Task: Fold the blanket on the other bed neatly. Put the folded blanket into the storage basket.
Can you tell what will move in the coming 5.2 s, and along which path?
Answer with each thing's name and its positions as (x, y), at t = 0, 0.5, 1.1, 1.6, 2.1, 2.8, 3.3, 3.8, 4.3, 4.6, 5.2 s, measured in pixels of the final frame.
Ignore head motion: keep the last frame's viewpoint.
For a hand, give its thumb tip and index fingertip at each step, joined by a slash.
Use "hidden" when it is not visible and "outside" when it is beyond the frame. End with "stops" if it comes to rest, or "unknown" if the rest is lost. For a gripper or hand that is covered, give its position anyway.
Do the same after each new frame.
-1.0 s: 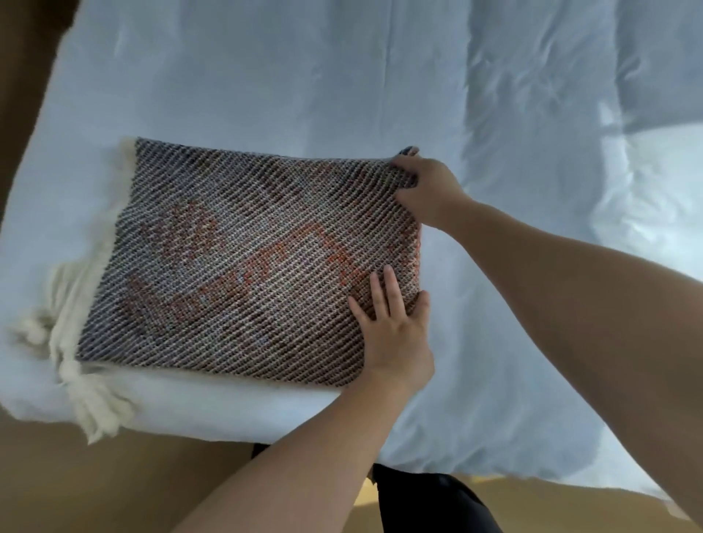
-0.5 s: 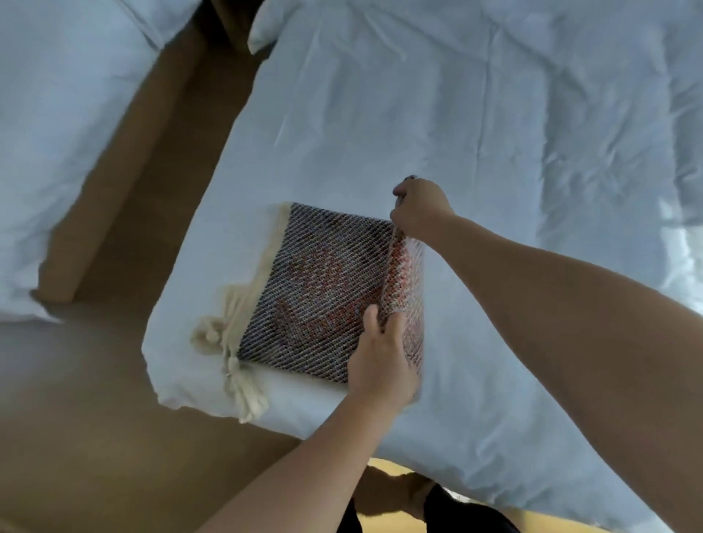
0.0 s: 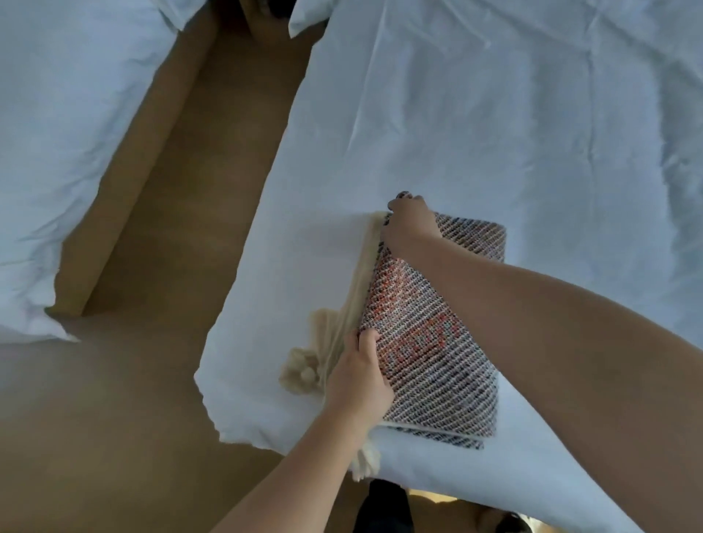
woven patterned blanket with tassels: (428, 335) (423, 324) (419, 320) (418, 320) (454, 314) hidden hidden hidden hidden hidden hidden
left hand: (376, 370)/(375, 326) (384, 319)/(360, 286) (399, 285)/(373, 250) (397, 283)/(359, 280) (421, 259)/(397, 247) unknown
right hand: (399, 223)/(392, 210) (383, 242)/(397, 210) (440, 302)/(470, 273) (464, 318)/(497, 307) (507, 302)/(521, 292) unknown

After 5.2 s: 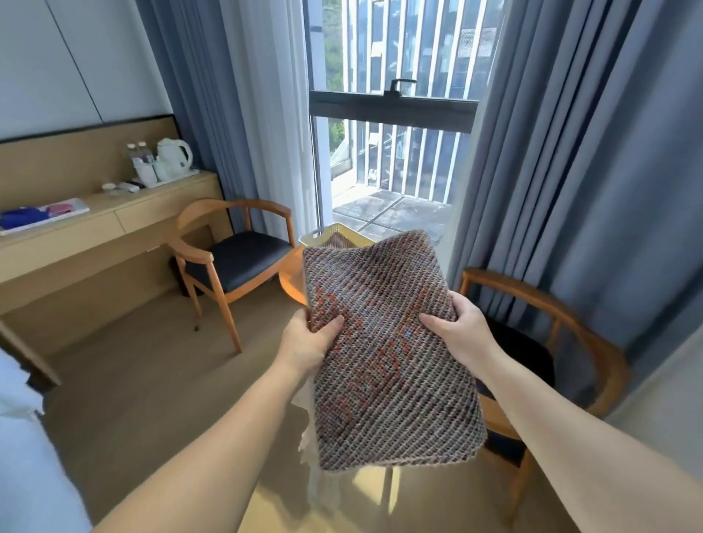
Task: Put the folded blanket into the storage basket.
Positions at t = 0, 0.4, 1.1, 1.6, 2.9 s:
woven patterned blanket with tassels: (389, 352) (353, 260) (367, 200) (367, 183) (343, 247)
left hand: (345, 316)/(329, 312) (320, 235)/(312, 233) (345, 180)/(336, 183) (349, 167)/(343, 169) (319, 243)/(313, 243)
right hand: (419, 314)/(425, 294) (379, 240)/(386, 230) (387, 187)/(390, 177) (383, 171)/(388, 166) (349, 233)/(349, 229)

